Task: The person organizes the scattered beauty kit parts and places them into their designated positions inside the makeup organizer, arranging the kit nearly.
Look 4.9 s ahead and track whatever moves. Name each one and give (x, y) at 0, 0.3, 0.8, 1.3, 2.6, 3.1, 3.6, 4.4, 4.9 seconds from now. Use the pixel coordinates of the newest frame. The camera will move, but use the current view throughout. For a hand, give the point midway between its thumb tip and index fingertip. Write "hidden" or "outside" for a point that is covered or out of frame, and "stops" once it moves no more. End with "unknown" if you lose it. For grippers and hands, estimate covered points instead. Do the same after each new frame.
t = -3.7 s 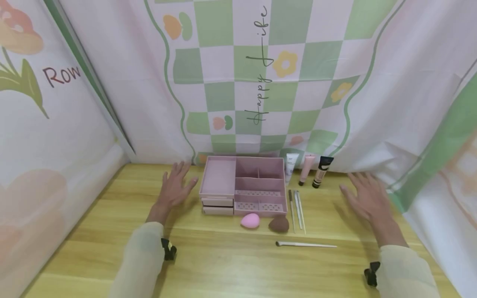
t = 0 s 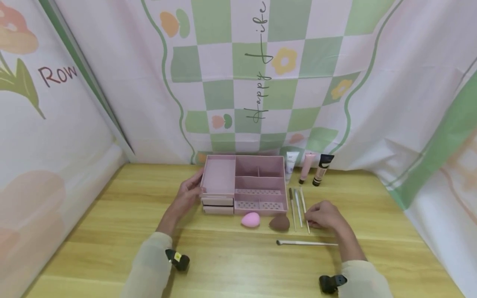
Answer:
slim white makeup brush: (305, 210) (304, 209) (303, 204) (297, 200) (270, 185) (258, 182) (250, 179) (238, 177) (229, 173)
right hand: (316, 219) (315, 217) (314, 212) (306, 205) (281, 193) (269, 188) (260, 185) (248, 183) (239, 179)

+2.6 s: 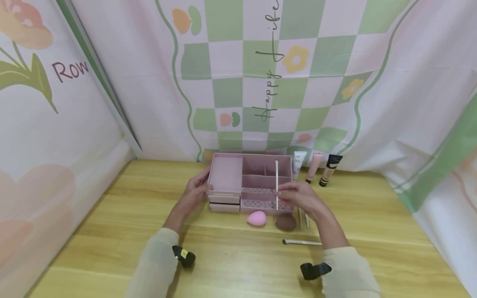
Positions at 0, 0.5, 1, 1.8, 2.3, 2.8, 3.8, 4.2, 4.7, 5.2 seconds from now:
slim white makeup brush: (277, 185) (265, 181) (257, 178) (245, 176) (236, 171) (229, 168) (217, 170) stops
right hand: (288, 192) (276, 187) (267, 184) (255, 182) (246, 177) (239, 173) (226, 178) stops

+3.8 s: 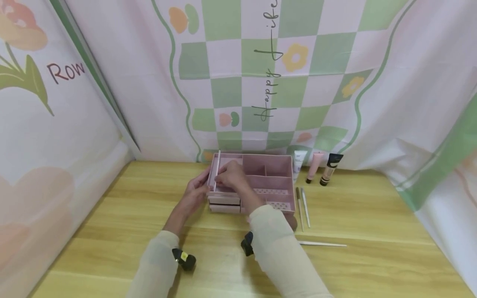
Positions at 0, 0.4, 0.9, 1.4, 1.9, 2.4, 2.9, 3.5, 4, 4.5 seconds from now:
right hand: (226, 178) (226, 180) (226, 181) (228, 179) (235, 172) (244, 172) (262, 176) (297, 179) (312, 186) (316, 199)

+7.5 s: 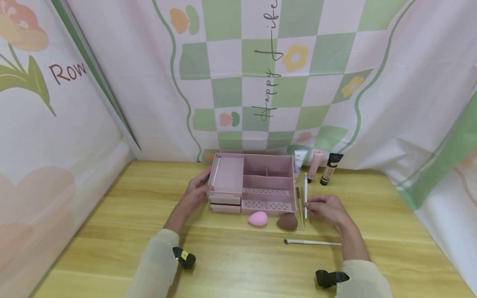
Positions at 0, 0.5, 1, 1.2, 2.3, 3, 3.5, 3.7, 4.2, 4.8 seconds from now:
white makeup brush with gray tip: (306, 195) (302, 193) (295, 191) (290, 190) (271, 184) (258, 180) (248, 178) (244, 177) (232, 172) (228, 170)
right hand: (315, 203) (312, 200) (305, 199) (300, 198) (282, 191) (268, 187) (259, 185) (254, 184) (243, 177) (237, 174)

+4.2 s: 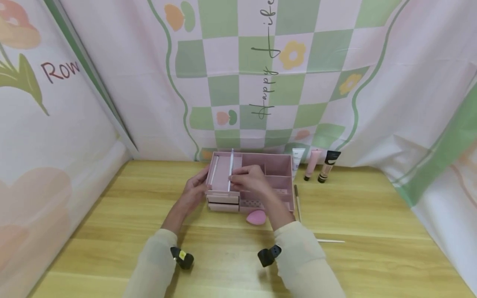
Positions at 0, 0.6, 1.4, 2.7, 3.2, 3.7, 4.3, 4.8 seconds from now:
white makeup brush with gray tip: (230, 171) (226, 169) (224, 173) (218, 175) stops

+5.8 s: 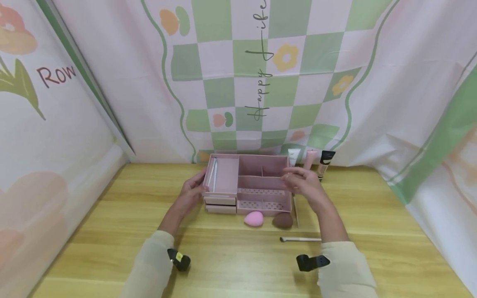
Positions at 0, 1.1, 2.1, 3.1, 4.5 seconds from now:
right hand: (295, 173) (310, 193) (308, 206) (307, 211) (308, 210)

